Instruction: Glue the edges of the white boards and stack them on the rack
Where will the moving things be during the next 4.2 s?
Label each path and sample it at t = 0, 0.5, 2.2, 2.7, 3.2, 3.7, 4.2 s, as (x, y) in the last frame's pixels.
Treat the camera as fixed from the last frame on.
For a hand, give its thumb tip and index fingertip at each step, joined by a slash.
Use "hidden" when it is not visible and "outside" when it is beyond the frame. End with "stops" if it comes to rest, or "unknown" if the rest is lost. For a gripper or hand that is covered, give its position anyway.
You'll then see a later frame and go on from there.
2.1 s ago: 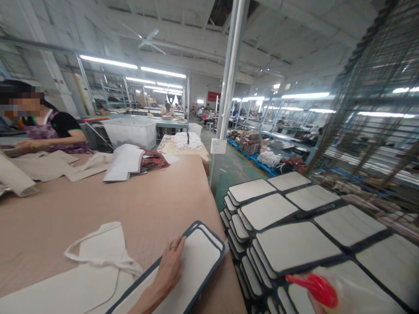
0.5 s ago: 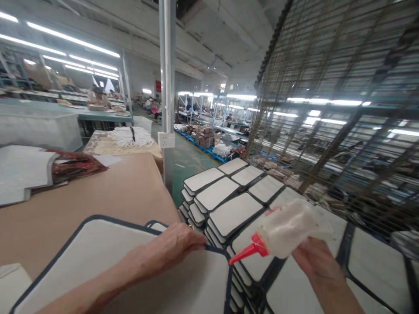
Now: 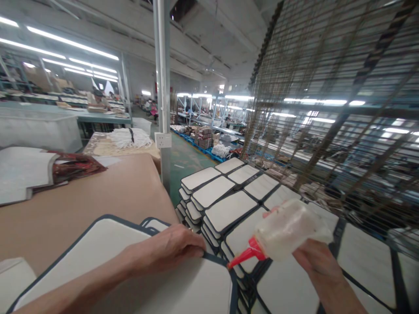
white board with dark blue edging: (132, 284) outside (150, 286) (156, 277) (175, 253) (188, 250) (177, 262)
translucent glue bottle with red nozzle: (287, 230) (293, 251) (291, 249) (299, 259) (295, 244) (269, 222) (260, 198)
right hand: (299, 236)/(290, 205) (302, 262)/(292, 218) (301, 255)/(297, 218) (295, 274)/(304, 248) (294, 252)/(304, 229) (272, 224)/(277, 207) (263, 198)/(268, 183)

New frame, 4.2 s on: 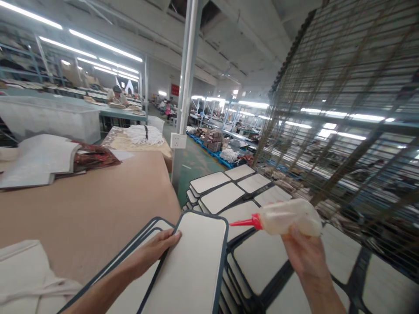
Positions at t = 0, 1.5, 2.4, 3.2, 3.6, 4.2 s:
translucent glue bottle with red nozzle: (285, 217) (291, 211) (292, 220) (287, 210) (283, 213) (279, 221)
left hand: (186, 234)/(183, 245) (183, 228)/(190, 232) (183, 229)/(191, 233) (187, 226)/(192, 231) (185, 226)/(192, 229) (185, 223)/(191, 227)
right hand: (290, 219)/(293, 201) (299, 215)/(298, 191) (296, 223)/(303, 195) (291, 216)/(293, 197) (287, 213)/(294, 198) (284, 217)/(288, 210)

